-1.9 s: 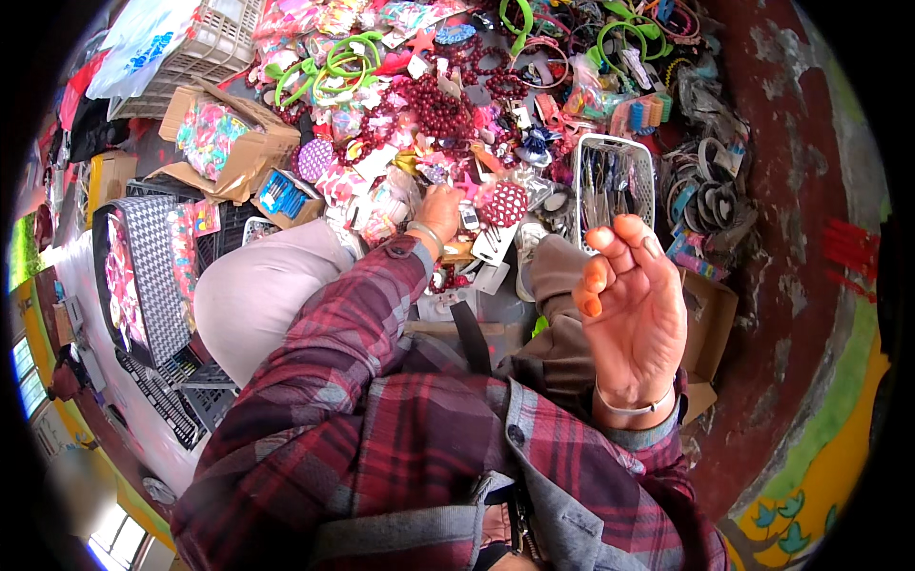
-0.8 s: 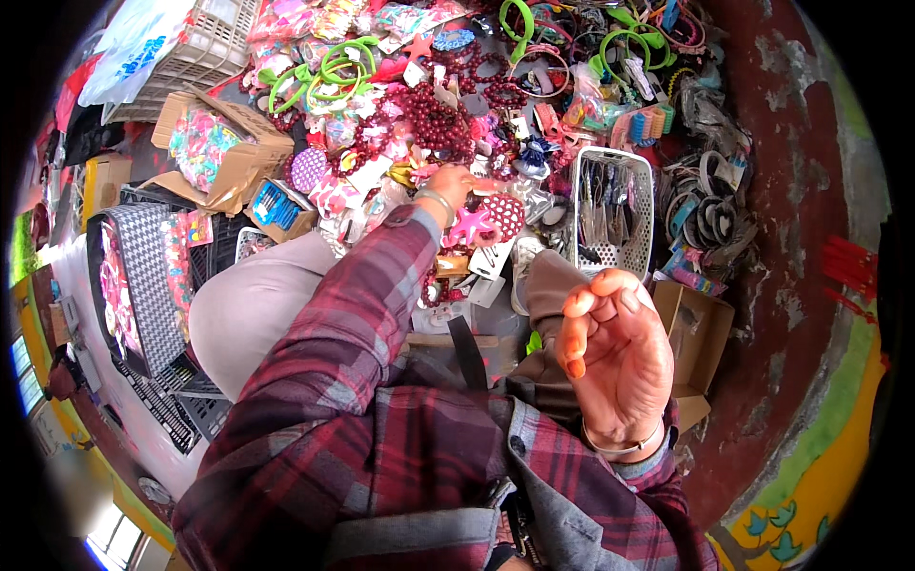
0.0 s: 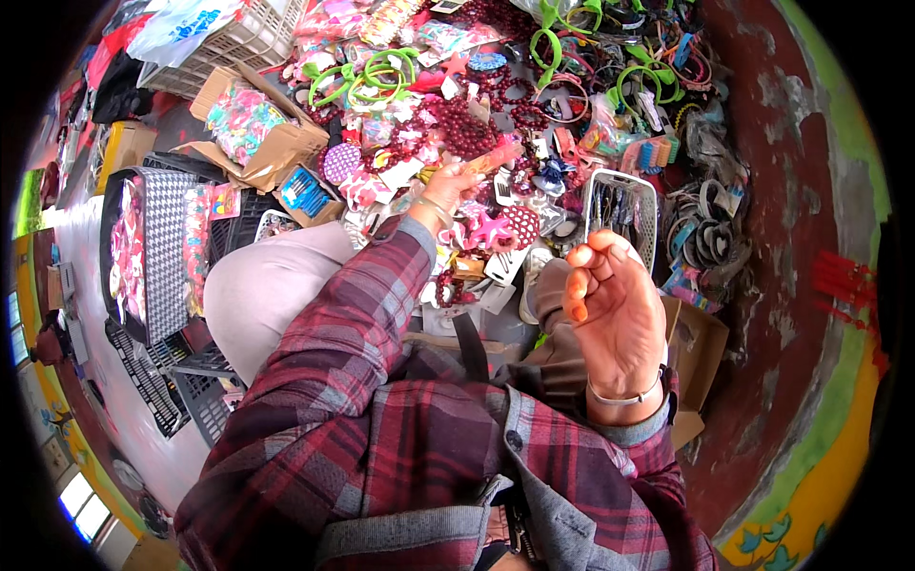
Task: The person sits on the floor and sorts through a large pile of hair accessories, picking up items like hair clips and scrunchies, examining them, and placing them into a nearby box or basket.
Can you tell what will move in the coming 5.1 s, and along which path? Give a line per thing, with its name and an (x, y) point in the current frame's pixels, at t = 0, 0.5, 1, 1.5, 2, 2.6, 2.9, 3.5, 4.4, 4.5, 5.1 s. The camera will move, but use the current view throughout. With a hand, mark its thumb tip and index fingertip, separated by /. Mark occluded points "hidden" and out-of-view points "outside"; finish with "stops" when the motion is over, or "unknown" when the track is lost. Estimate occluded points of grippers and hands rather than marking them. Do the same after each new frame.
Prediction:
long peach hair clip: (493, 158) (504, 197) (481, 180) (481, 180) (481, 180) hidden hidden hidden hidden hidden hidden
pink and white fabric hair accessories: (362, 190) (362, 190) (359, 185) (364, 181) (409, 140) (470, 113) (483, 110) hidden hidden hidden hidden
yellow scrunchie: hidden hidden hidden hidden hidden hidden hidden hidden (337, 174) (345, 166) (395, 118)
left hand: (478, 175)/(480, 167) (502, 204)/(503, 186) (358, 187)/(350, 189) (378, 184)/(352, 194) (446, 161)/(443, 157) (522, 185)/(513, 171) (512, 216)/(519, 197) (472, 188)/(468, 191) (360, 176)/(356, 185) (355, 164)/(358, 171) (433, 144)/(434, 142)
right hand: (623, 248)/(597, 237) (575, 226)/(549, 219) (551, 213)/(527, 213) (561, 222)/(539, 223) (579, 233)/(556, 233) (588, 242)/(564, 241) (589, 247)/(562, 248) (582, 254)/(554, 255) (543, 222)/(519, 227) (541, 222)/(525, 234) (550, 226)/(531, 236)

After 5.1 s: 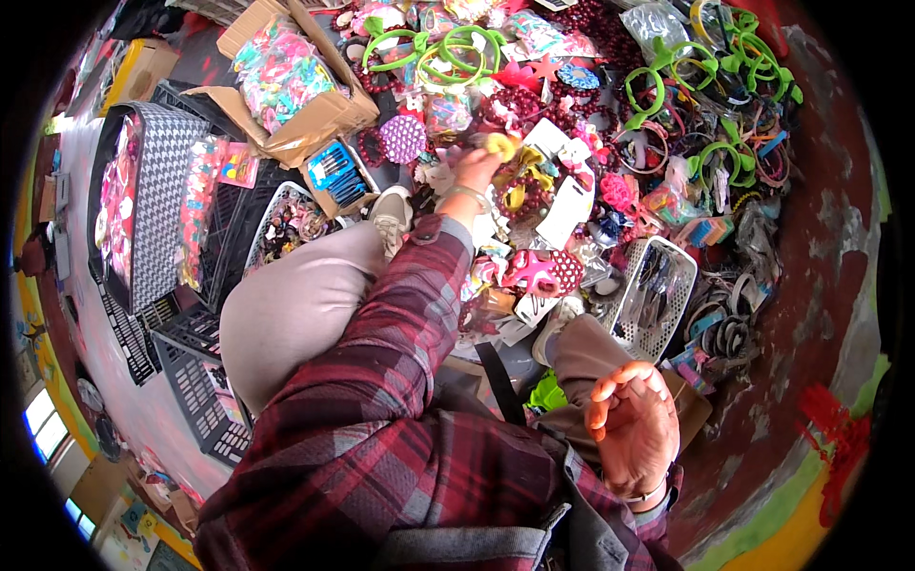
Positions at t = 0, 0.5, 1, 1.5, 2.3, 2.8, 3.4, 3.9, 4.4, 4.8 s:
pink star hair clip: (532, 271) (532, 271) (532, 271) (548, 282) (540, 276) stops
yellow scrunchie: (499, 146) (589, 242) (620, 264) (620, 264) hidden hidden hidden hidden hidden hidden
gold ribbon bow: (528, 174) (528, 174) (528, 174) (544, 176) (618, 184) stops
white display card: (566, 211) (602, 234) (633, 252) (633, 252) hidden hidden hidden hidden hidden hidden
left hand: (499, 153)/(498, 149) (571, 216)/(565, 214) (435, 173)/(427, 170) (522, 201)/(523, 183) (550, 284)/(574, 255) (438, 207)/(441, 206) (416, 199)/(417, 204) (440, 235)/(424, 227) (480, 233)/(476, 218) (500, 200)/(500, 183)
right hand: (647, 376)/(624, 377) (650, 387)/(628, 387) (662, 397)/(641, 396) (659, 400)/(637, 399) (661, 409)/(636, 404) (707, 401)/(697, 382) (690, 399)/(676, 382) (669, 400)/(646, 393) (664, 403)/(643, 396) (663, 406)/(643, 403)

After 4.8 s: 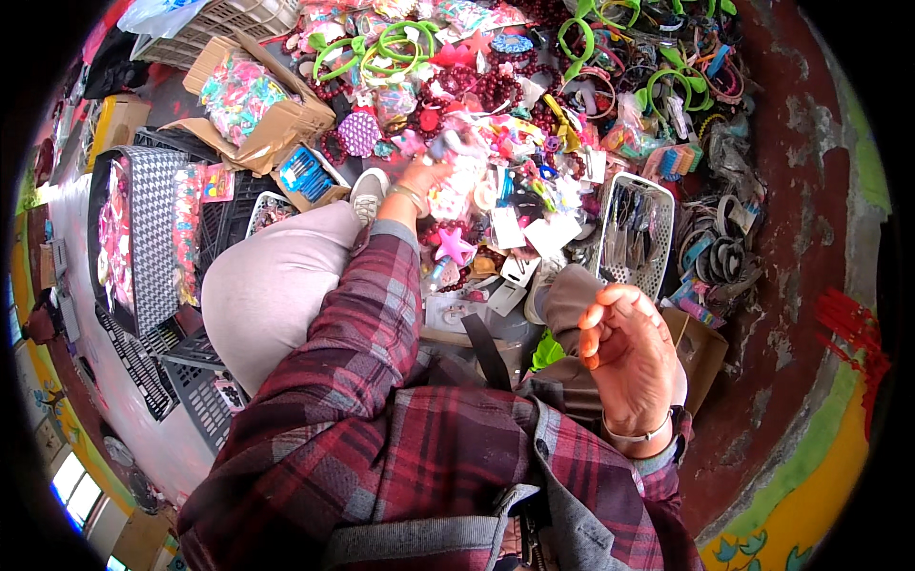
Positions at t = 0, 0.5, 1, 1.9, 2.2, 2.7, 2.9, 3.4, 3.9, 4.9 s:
bunch of pink flower hair ties: hidden hidden hidden hidden hidden (459, 121) (473, 136) (471, 141) (464, 146) hidden
left hand: (455, 169)/(453, 154) (445, 173)/(453, 148) (445, 177)/(449, 163) (440, 161)/(445, 149) (439, 167)/(435, 156) (470, 139)/(471, 129) (482, 151)/(474, 134) (478, 144)/(480, 134) (458, 143)/(462, 136) (402, 117)/(408, 121)
right hand: (633, 297)/(607, 296) (618, 293)/(589, 291) (616, 293)/(587, 291) (620, 295)/(592, 292) (624, 298)/(594, 298) (615, 302)/(588, 306) (622, 301)/(597, 306) (625, 308)/(598, 313) (615, 303)/(585, 310) unknown

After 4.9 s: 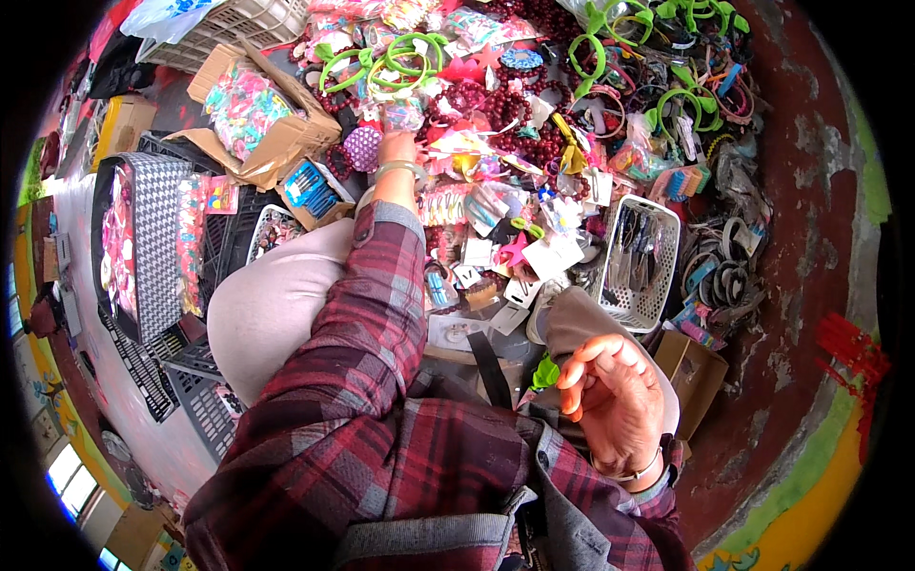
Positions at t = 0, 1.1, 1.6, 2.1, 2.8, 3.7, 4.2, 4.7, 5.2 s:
bunch of pink flower hair ties: hidden (477, 171) (496, 170) (540, 264) (542, 218) (525, 231) (514, 215) (507, 195) (512, 199)
left hand: (411, 132)/(417, 136) (479, 179)/(475, 167) (477, 170)/(496, 159) (518, 223)/(544, 206) (478, 125)/(506, 134) (529, 197)/(560, 166) (509, 187)/(529, 162) (500, 209)/(522, 174) (492, 200)/(513, 174)

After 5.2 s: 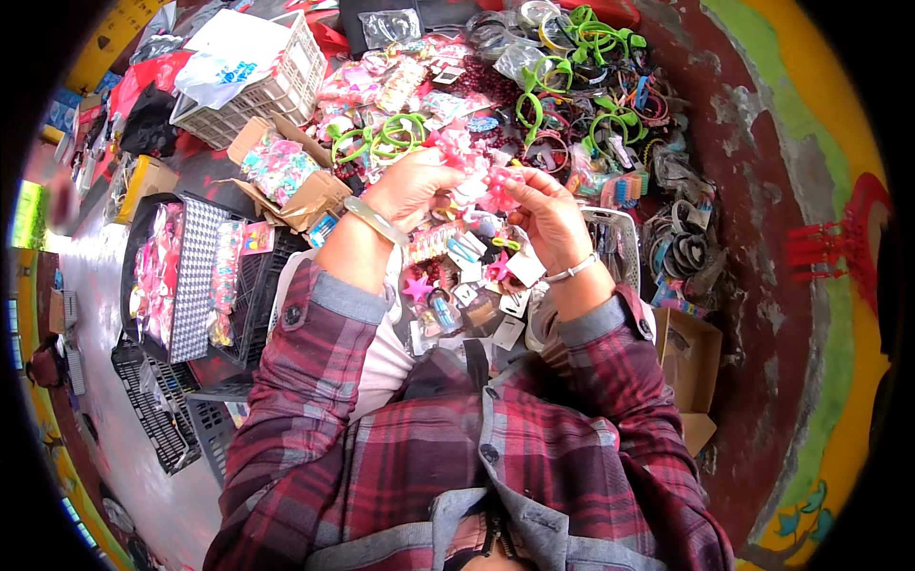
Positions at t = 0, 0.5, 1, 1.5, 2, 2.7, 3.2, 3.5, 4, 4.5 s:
bunch of pink flower hair ties: (478, 170) (469, 169) (465, 174) (475, 213) (453, 236) (458, 237) (486, 236) (516, 231) (489, 282) (473, 257)
small clear plastic bag: hidden hidden (668, 367) (668, 367) (668, 367) (666, 366) (682, 385) (716, 358) (635, 202) (471, 171)
left hand: (467, 170)/(476, 160) (451, 164)/(460, 155) (459, 154)/(467, 154) (456, 197)/(462, 194) (440, 224)/(444, 222) (446, 228)/(449, 226) (478, 230)/(482, 226) (505, 230)/(512, 225) (523, 221)/(519, 242) (487, 207)/(480, 211)
right hand: (512, 181)/(508, 173) (508, 210)/(519, 182) (610, 401)/(627, 365) (670, 394)/(675, 389) (642, 371)/(645, 368) (651, 373)/(651, 374) (677, 388)/(677, 387) (710, 361)/(704, 357) (647, 193)/(634, 203) (498, 193)/(491, 189)

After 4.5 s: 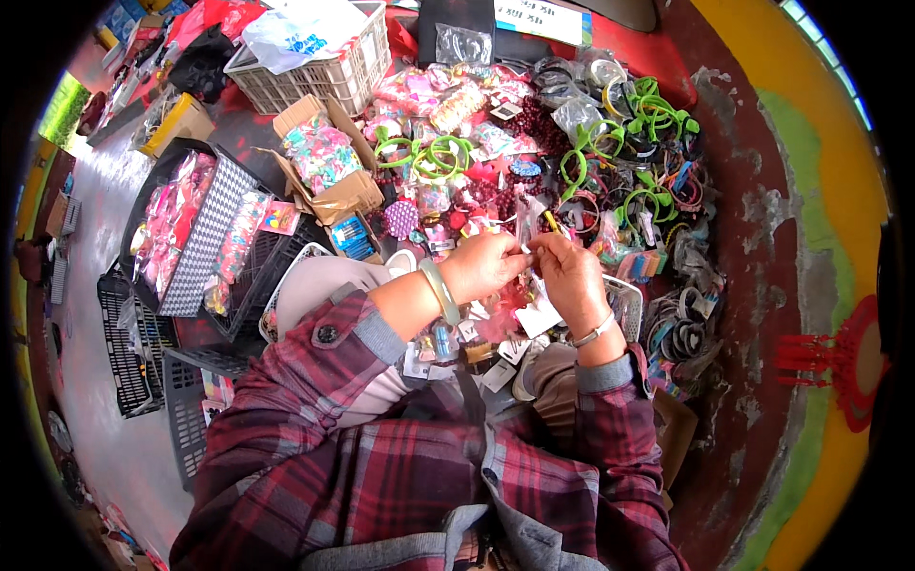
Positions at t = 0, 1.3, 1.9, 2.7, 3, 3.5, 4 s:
bunch of pink flower hair ties: (500, 303) (512, 302) (517, 305) (511, 310) (509, 311) (501, 270) (493, 303)
small clear plastic bag: (528, 224) (545, 236) (535, 242) (534, 238) (531, 238) (556, 231) (558, 271)
left hand: (527, 260)/(518, 260) (534, 259)/(534, 263) (525, 248)/(532, 259) (525, 248)/(538, 251) (527, 259)/(539, 251) (520, 227)/(519, 197) (530, 256)/(537, 261)
right hand: (542, 250)/(536, 244) (544, 252)/(542, 255) (534, 261)/(538, 245) (543, 257)/(546, 237) (544, 258)/(542, 243) (576, 250)/(561, 241) (574, 264)/(568, 256)

